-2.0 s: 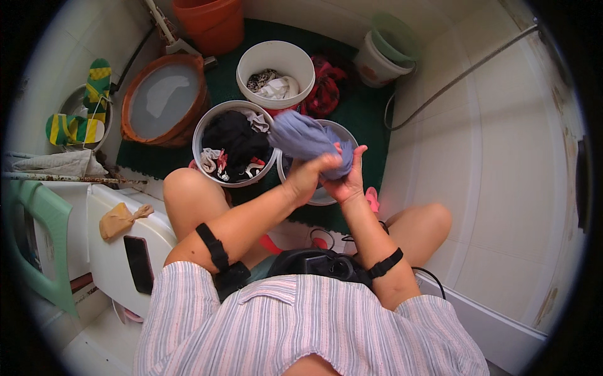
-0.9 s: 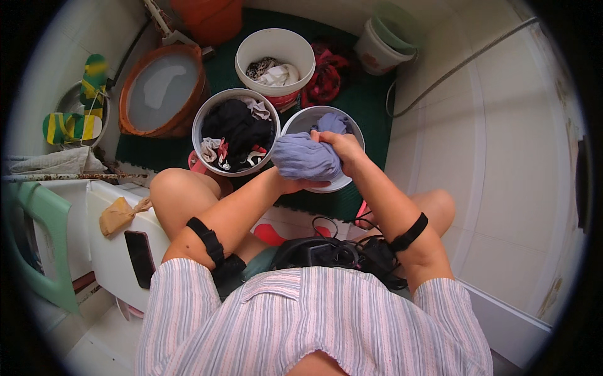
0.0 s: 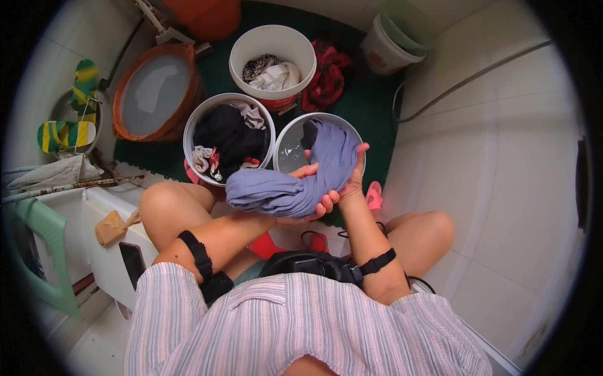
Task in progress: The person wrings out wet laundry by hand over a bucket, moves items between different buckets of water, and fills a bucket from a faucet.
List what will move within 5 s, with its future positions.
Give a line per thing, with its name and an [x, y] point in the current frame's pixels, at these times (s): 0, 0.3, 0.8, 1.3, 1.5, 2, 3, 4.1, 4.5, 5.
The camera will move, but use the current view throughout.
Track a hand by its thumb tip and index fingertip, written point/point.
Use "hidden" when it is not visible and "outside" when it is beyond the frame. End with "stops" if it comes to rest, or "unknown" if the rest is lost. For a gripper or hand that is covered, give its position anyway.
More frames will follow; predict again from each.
blue-grey garment: [303, 186] [317, 174] [329, 161] [315, 187] [309, 174] [297, 204] [314, 184] [304, 187] [313, 173] [300, 167]
left hand: [309, 163]/[335, 186] [332, 178]/[328, 193] [336, 180]/[334, 186] [328, 144]/[340, 166] [329, 135]/[346, 156] [313, 168]/[327, 185] [334, 148]/[334, 150] [325, 187]/[318, 180] [330, 172]/[313, 164] [317, 141]/[329, 154]
right hand: [366, 146]/[320, 130] [316, 144]/[312, 140] [310, 147]/[324, 142] [331, 131]/[326, 150] [367, 143]/[334, 154] [343, 137]/[313, 134] [323, 126]/[323, 140] [312, 139]/[316, 134] [316, 134]/[339, 126] [354, 133]/[323, 138]

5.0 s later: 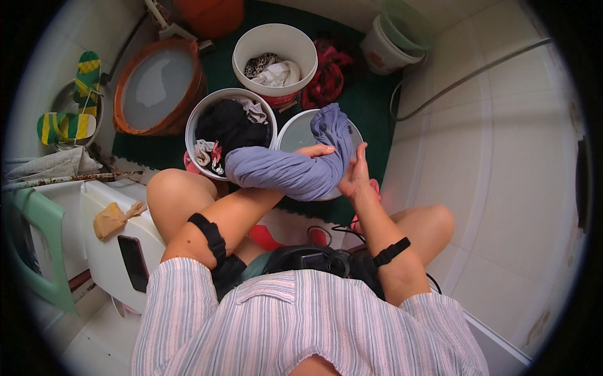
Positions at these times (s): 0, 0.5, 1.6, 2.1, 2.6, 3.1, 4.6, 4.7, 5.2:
blue-grey garment: [300, 171] [290, 190] [295, 177] [293, 160] [305, 174] [304, 173] [320, 183] [321, 183] [317, 180]
left hand: [319, 146]/[329, 160] [311, 167]/[319, 179] [322, 146]/[328, 158] [298, 122]/[333, 141] [348, 160]/[345, 157] [339, 164]/[313, 140] [368, 174]/[362, 166] [363, 175]/[357, 167] [360, 170]/[352, 162]
right hand: [354, 141]/[323, 144] [324, 130]/[315, 125] [327, 108]/[313, 122] [385, 108]/[339, 86] [308, 116]/[313, 120] [314, 115]/[325, 119] [332, 132]/[337, 132] [328, 134]/[334, 134] [323, 131]/[331, 133]

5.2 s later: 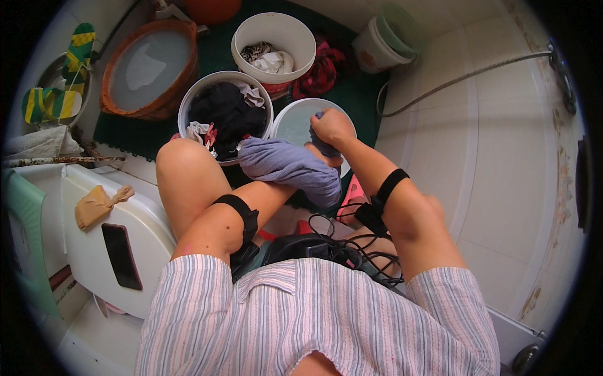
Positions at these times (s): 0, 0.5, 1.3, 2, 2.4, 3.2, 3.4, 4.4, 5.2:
blue-grey garment: [300, 166] [293, 161] [268, 133] [344, 202] [394, 121] [372, 108] [370, 115] [428, 80] outside
left hand: [343, 156]/[334, 148] [330, 149]/[324, 144] [323, 102]/[319, 106] [281, 65]/[324, 53] [304, 76]/[320, 67] [354, 154]/[352, 101] [352, 159]/[354, 113] [270, 68]/[264, 65] [286, 82]/[274, 74]
right hand: [306, 117]/[314, 120] [308, 112]/[314, 114] [280, 158]/[262, 109] [336, 180]/[363, 105] [398, 102]/[411, 80] [350, 90]/[349, 78] [344, 102]/[344, 92] [484, 21]/[480, 15] outside

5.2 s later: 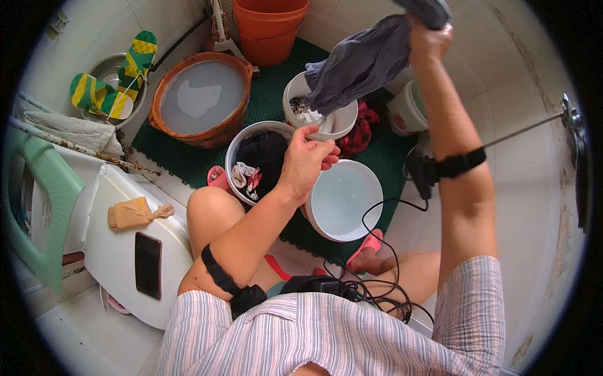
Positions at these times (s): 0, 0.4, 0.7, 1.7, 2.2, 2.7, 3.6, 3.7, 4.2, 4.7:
blue-grey garment: [363, 61] [312, 112] stops
white bucket of rinse water: [343, 199] [343, 199] [340, 194] [362, 194] [362, 194] [362, 194] [362, 194] [362, 194] [369, 185] [385, 167]
left hand: [324, 140]/[313, 129] [299, 122]/[289, 113] [260, 90]/[249, 86] [247, 75]/[246, 75] [244, 83]/[239, 79] [241, 85]/[234, 82] [257, 82]/[247, 79] [260, 79]/[248, 76] [266, 91]/[252, 86] [260, 89]/[249, 85]
right hand: [403, 16]/[421, 17] [327, 150]/[331, 136] [299, 226]/[307, 219] [316, 200]/[308, 179] [266, 200]/[252, 164] [267, 199]/[260, 159] [287, 202]/[288, 166] [296, 200]/[303, 170] [340, 213]/[347, 202] [368, 197]/[374, 196]

